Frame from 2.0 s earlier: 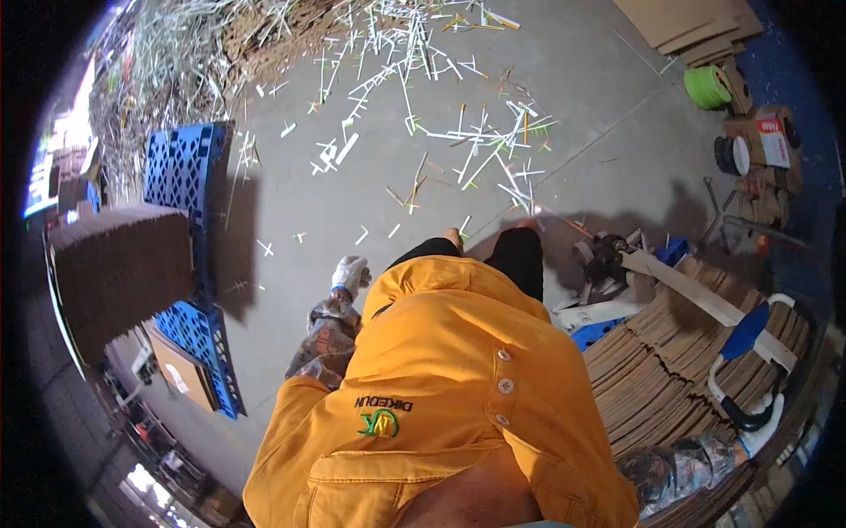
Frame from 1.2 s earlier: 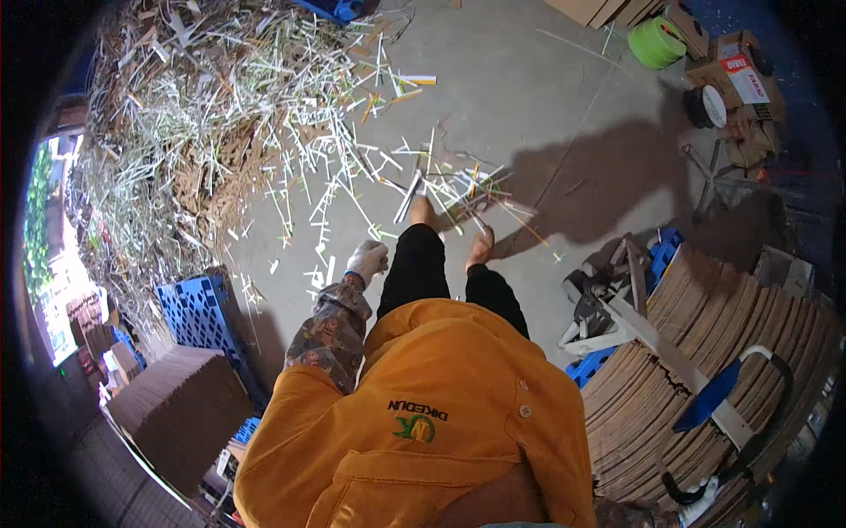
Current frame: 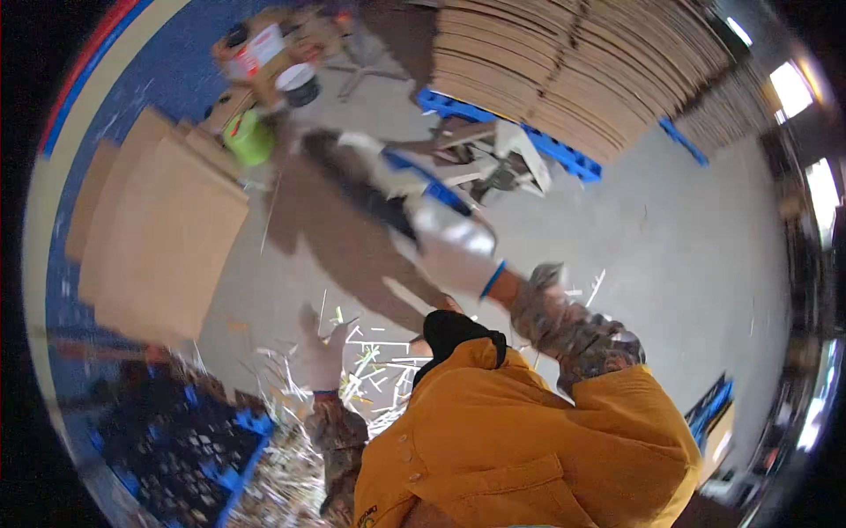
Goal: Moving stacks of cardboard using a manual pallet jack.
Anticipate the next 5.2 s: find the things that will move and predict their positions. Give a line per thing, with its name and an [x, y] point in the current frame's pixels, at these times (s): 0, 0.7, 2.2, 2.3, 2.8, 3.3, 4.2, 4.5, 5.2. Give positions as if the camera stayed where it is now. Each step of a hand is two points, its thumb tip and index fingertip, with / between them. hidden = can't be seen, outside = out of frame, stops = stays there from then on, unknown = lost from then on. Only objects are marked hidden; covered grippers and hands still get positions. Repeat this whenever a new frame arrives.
white manual pallet jack: [496, 156] [528, 134] [575, 241] [568, 241] [652, 350] [687, 373] [724, 399] [738, 381] [717, 372]
left hand: [344, 328]/[316, 311] [321, 236]/[318, 226] [356, 355]/[356, 334] [373, 361]/[382, 349] [623, 354]/[615, 377] [704, 361]/[683, 372] [749, 381]/[747, 377] [758, 361]/[759, 351] [742, 344]/[742, 336]
right hand: [444, 225]/[445, 206] [422, 292]/[424, 270] [500, 335]/[515, 322] [567, 356]/[588, 346] [587, 396]/[581, 398] [550, 429]/[542, 432] [611, 447]/[605, 448] [611, 435]/[604, 439] [613, 438]/[613, 437]

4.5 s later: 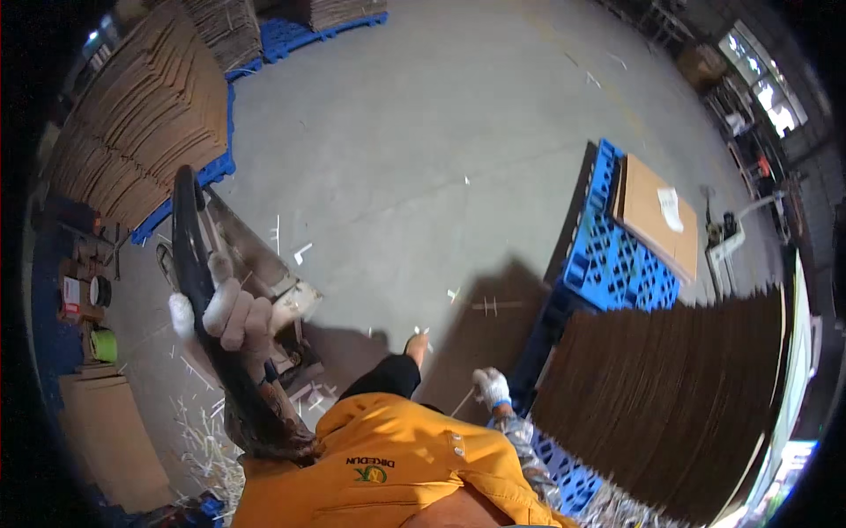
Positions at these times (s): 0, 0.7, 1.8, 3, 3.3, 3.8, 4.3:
white manual pallet jack: [284, 306] [311, 297] [406, 160] [451, 68] [458, 51] [476, 34] [476, 18]
left hand: [173, 299]/[225, 250] [180, 290]/[229, 249] [317, 159]/[352, 129] [389, 38]/[391, 33] [398, 21]/[414, 27] [455, 8]/[445, 26] outside
right hand: [478, 374]/[477, 382] [518, 360]/[519, 358] [558, 261]/[562, 268] [544, 172]/[548, 179] [553, 161]/[555, 166] [552, 123]/[554, 127] [532, 108]/[533, 113]

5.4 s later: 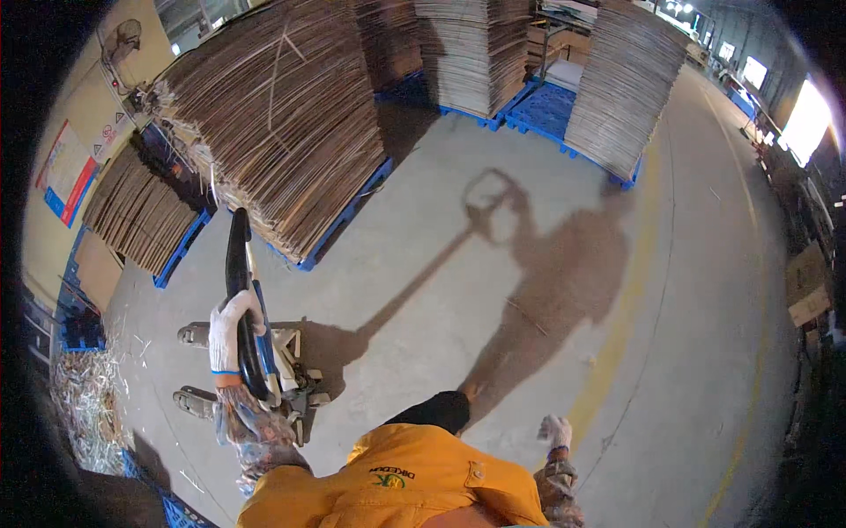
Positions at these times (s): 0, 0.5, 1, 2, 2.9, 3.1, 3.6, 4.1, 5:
white manual pallet jack: [284, 370] [359, 347] [445, 325] [577, 260] [658, 212] [661, 211] [686, 203] [697, 205] [722, 174]
left hand: [247, 296]/[254, 317] [325, 267]/[325, 282] [427, 240]/[418, 250] [556, 179]/[546, 189] [631, 133]/[625, 140] [636, 133]/[631, 142] [669, 152]/[664, 157] [687, 162]/[683, 167] [717, 145]/[709, 147]
right hand: [551, 416]/[547, 420] [556, 425]/[553, 431] [588, 440]/[588, 442] [636, 395]/[634, 401] [708, 314]/[703, 319] [706, 309]/[705, 312] [705, 344]/[705, 348] [717, 311]/[718, 313] [722, 283]/[721, 288]

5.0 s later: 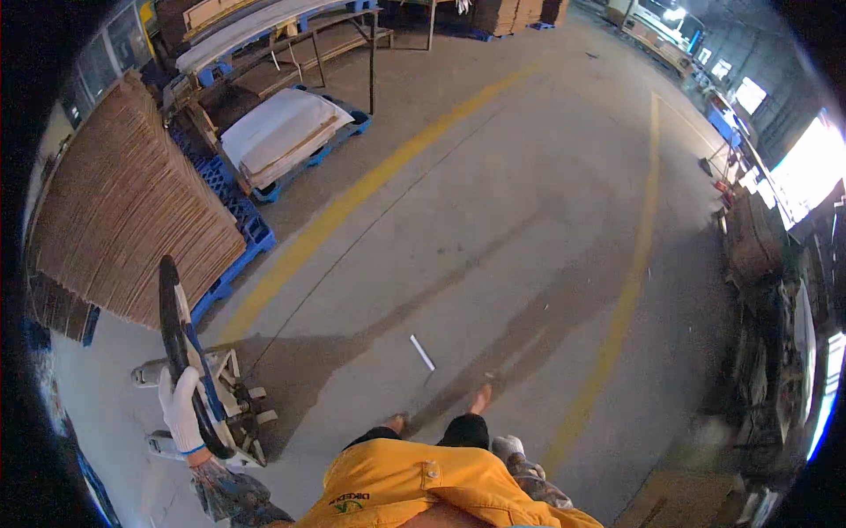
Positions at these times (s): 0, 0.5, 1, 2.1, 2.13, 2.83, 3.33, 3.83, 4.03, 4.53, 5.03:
white manual pallet jack: [227, 403] [285, 396] [380, 341] [517, 352] [519, 350] [624, 286] [636, 281] [635, 279] [625, 286] [600, 315] [595, 327]
left hand: [184, 369]/[182, 366] [247, 352]/[237, 348] [371, 292]/[337, 303] outside outside [652, 413]/[659, 416] [698, 358]/[707, 361] [697, 325]/[710, 334] [690, 350]/[704, 359] [677, 460]/[682, 472] [681, 517]/[684, 527]
right hand: [491, 439]/[495, 440] [533, 334]/[536, 339] [476, 257]/[472, 245] [479, 264]/[476, 245] [483, 259]/[481, 241] [587, 197]/[594, 174] [563, 217]/[564, 195] [520, 318]/[513, 298] [489, 336]/[480, 315] [466, 325]/[455, 308] [509, 347]/[500, 327]

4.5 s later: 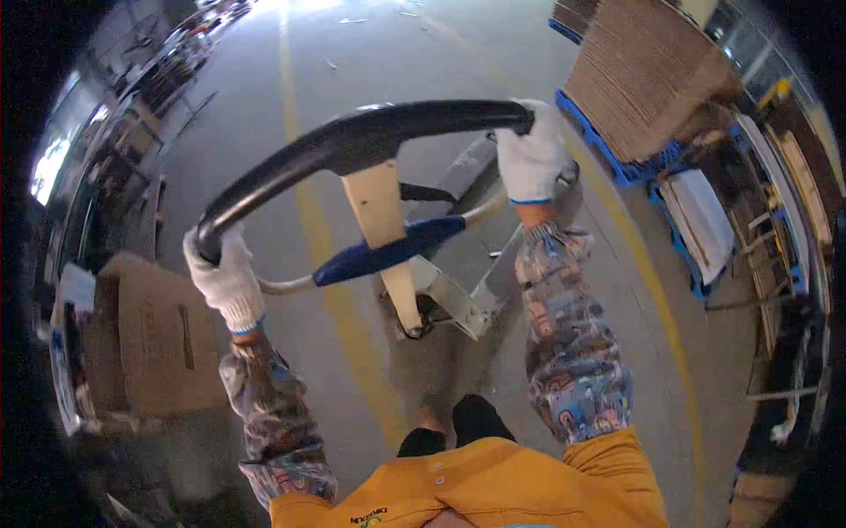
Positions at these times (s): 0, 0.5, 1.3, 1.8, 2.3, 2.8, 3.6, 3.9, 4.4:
white manual pallet jack: [434, 284] [425, 267] [444, 244] [472, 249] [492, 242] [543, 231] [571, 224] [578, 211] [574, 214]
left hand: [226, 226]/[210, 223] [192, 175]/[179, 175] [264, 116]/[254, 115] [400, 61]/[390, 57] [476, 39]/[466, 37] [584, 67]/[569, 61] [479, 249]/[490, 231] [392, 289]/[398, 279] [449, 260]/[458, 247]
right hand: [498, 124]/[514, 107] [473, 104]/[490, 90] [520, 109]/[536, 98] [568, 199]/[600, 191] [647, 223]/[679, 226] [708, 255]/[726, 266] [547, 386]/[568, 377] [444, 411]/[462, 406] [509, 388]/[528, 370]

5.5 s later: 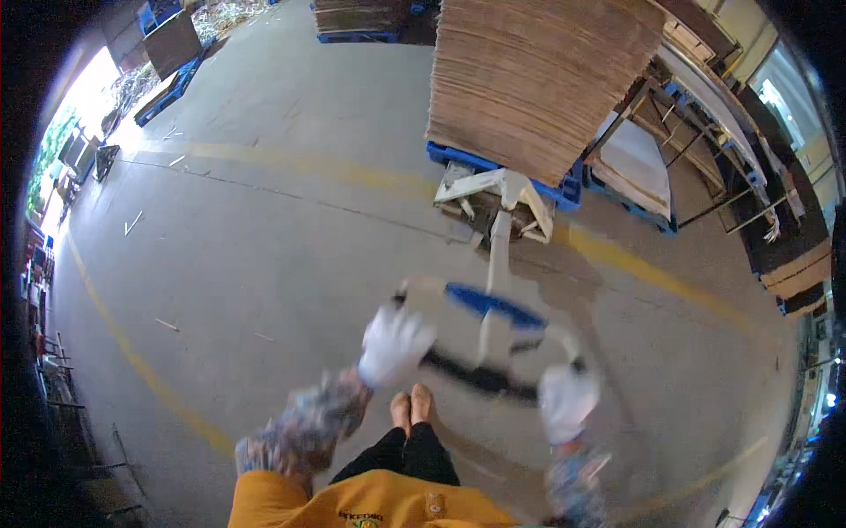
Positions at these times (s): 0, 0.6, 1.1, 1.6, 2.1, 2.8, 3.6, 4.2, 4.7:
white manual pallet jack: [506, 198] [510, 196] [503, 215] [507, 197] [505, 188] [507, 177] [460, 214] [456, 203] [443, 208]
tall stack of cardboard sheets: [531, 82] [531, 82] [531, 82] [531, 82] [531, 82] [523, 55] [525, 43] [502, 23] [436, 111]
blue plastic pallet: [516, 176] [516, 176] [516, 176] [516, 176] [516, 176] [511, 146] [492, 173] [503, 156] [463, 186]
left hand: [417, 345]/[419, 334] [461, 259]/[460, 239] [406, 381]/[408, 369] [407, 362]/[405, 354] [430, 249]/[426, 232] [408, 306]/[409, 297] [352, 370]/[344, 349] [337, 374]/[326, 347] [312, 359]/[305, 342]
right hand: [542, 375]/[546, 378] [590, 277]/[592, 284] [494, 400]/[498, 402] [501, 385]/[509, 391] [554, 260]/[560, 278] [513, 314]/[519, 327] [481, 385]/[488, 389] [476, 365]/[484, 369] [450, 386]/[459, 383]

